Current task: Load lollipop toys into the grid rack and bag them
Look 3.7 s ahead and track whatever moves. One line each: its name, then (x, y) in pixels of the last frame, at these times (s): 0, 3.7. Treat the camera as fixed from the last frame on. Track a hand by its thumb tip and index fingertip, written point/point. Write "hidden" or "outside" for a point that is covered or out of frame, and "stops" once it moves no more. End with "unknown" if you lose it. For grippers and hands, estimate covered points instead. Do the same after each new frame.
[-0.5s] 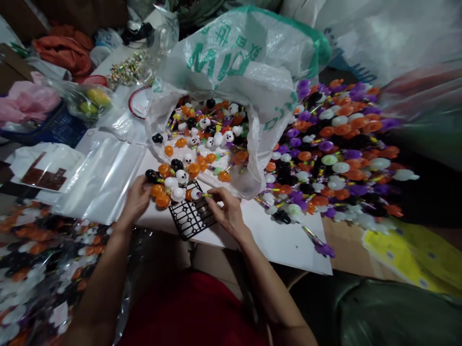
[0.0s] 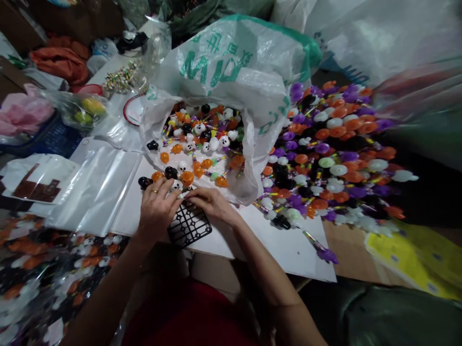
black plastic grid rack: (188, 221) (173, 219)
left hand: (179, 196)/(179, 190) (171, 189)/(176, 183)
right hand: (192, 190)/(186, 190) (207, 192)/(205, 187)

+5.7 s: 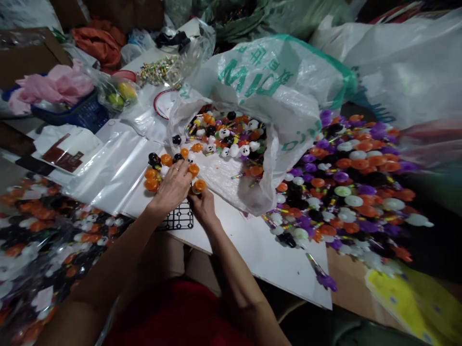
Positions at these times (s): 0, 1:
orange pumpkin lollipop toy: (199, 186) (205, 195)
right hand: (192, 193)/(191, 194) (226, 145)/(222, 136)

